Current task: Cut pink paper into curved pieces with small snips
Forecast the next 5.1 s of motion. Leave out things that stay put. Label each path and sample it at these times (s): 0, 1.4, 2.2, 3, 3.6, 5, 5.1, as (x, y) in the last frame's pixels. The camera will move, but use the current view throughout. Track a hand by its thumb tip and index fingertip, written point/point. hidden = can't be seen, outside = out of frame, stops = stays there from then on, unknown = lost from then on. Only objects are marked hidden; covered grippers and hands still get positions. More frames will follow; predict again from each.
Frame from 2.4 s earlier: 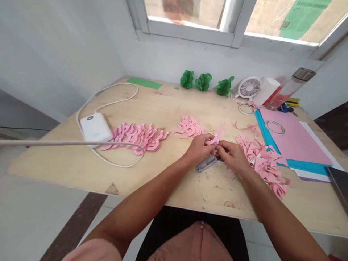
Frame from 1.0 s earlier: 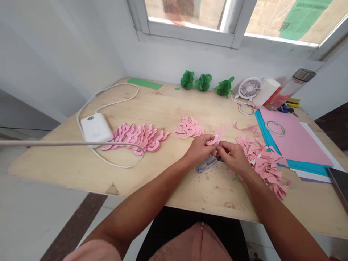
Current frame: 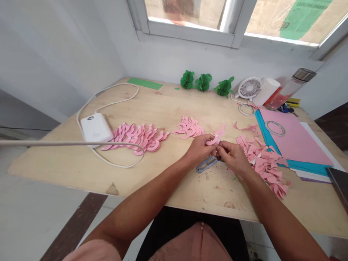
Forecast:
left hand: (221, 144)/(218, 148) (221, 143)/(218, 148) (222, 142)/(217, 148) (218, 141)/(219, 144) (223, 142)/(222, 143) (220, 138)/(216, 141) (220, 138)/(216, 142)
right hand: (217, 148)/(217, 156) (218, 150)/(216, 156) (217, 149)/(217, 155) (220, 144)/(217, 148) (221, 142)/(219, 147) (220, 143)/(219, 148) (219, 144)/(219, 150)

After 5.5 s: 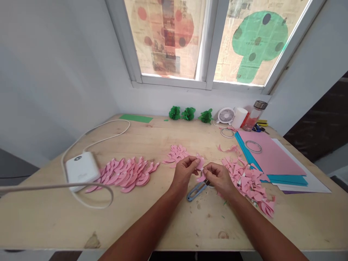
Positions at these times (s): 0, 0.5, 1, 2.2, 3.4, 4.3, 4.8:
curved pink paper piece: (201, 167) (199, 169) (188, 168) hidden (207, 164) (205, 162) (200, 166)
left hand: (201, 161)/(200, 165) (196, 157)/(195, 164) (146, 159)/(145, 166) (184, 172)/(186, 174) (205, 170)/(207, 164) (204, 170)/(205, 165) (197, 162)/(198, 161)
right hand: (203, 171)/(204, 176) (203, 173)/(203, 177) (205, 171)/(202, 172) (220, 157)/(218, 158) (209, 163)/(209, 167) (205, 165)/(205, 168) (213, 161)/(211, 162)

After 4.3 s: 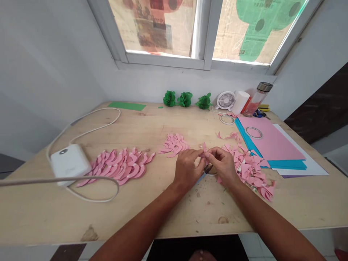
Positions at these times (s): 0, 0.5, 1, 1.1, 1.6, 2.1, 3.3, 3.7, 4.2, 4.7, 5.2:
curved pink paper piece: (204, 151) (199, 155) (204, 168) (204, 168) (205, 168) (204, 165) (206, 174) (206, 175) (206, 174) (194, 161) (180, 164)
small blue thread snips: (203, 175) (203, 175) (203, 175) (203, 175) (203, 175) (203, 175) (203, 175) (203, 175) (203, 175) (185, 180) (186, 178)
jagged pink paper scrap: (227, 137) (227, 137) (227, 137) (227, 137) (227, 137) (227, 137) (221, 142) (221, 140) (217, 142) stops
left hand: (203, 159)/(205, 154) (196, 152)/(197, 150) (196, 157)/(199, 156) (199, 160)/(201, 160) (204, 174)/(202, 171) (203, 172)/(203, 173) (202, 170)/(205, 166) (202, 173)/(204, 168) (202, 171)/(204, 168) (192, 161)/(192, 161) (176, 154)/(178, 152)
right hand: (205, 154)/(204, 157) (213, 149)/(211, 150) (212, 152)/(210, 153) (210, 153)/(209, 153) (204, 147)/(204, 148) (223, 146)/(220, 146) (218, 141)/(216, 139) (223, 152)/(220, 154) (221, 161)/(220, 159) (220, 158)/(217, 158) (191, 174)/(192, 171)

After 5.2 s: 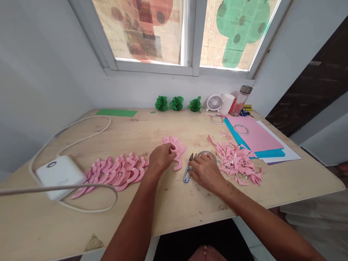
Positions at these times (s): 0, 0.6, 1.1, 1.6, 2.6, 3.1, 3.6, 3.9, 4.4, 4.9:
small blue thread snips: (188, 170) (192, 177) (199, 169) (208, 165) (235, 150) (227, 146) (219, 153) (219, 153) (224, 149) (218, 157)
thin roll of white tape: (206, 159) (206, 159) (206, 159) (206, 159) (209, 151) (206, 151) stops
left hand: (174, 154)/(175, 152) (190, 164)/(190, 163) (192, 161)/(190, 167) (204, 158)/(200, 167) (208, 158)/(207, 159) (208, 161)/(210, 157) (207, 162)/(207, 154) (206, 162)/(207, 155) (206, 158)/(207, 153) (205, 156)/(206, 151)
right hand: (190, 171)/(190, 168) (191, 184)/(194, 174) (203, 173)/(199, 168) (206, 172)/(203, 161) (218, 156)/(217, 161) (215, 152)/(216, 156) (209, 159)/(208, 155) (209, 157)/(209, 158) (214, 154)/(213, 154) (216, 159)/(211, 162)

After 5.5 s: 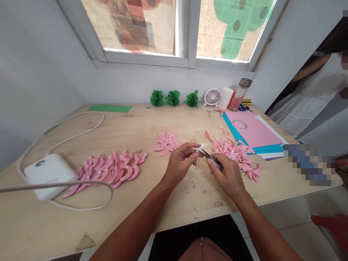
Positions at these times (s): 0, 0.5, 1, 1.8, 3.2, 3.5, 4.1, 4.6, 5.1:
left hand: (201, 155)/(202, 148) (202, 155)/(201, 147) (202, 156)/(202, 149) (202, 155)/(200, 152) (204, 157)/(199, 155) (204, 157)/(199, 155) (204, 157)/(199, 155) (203, 157)/(199, 154) (202, 154)/(197, 153)

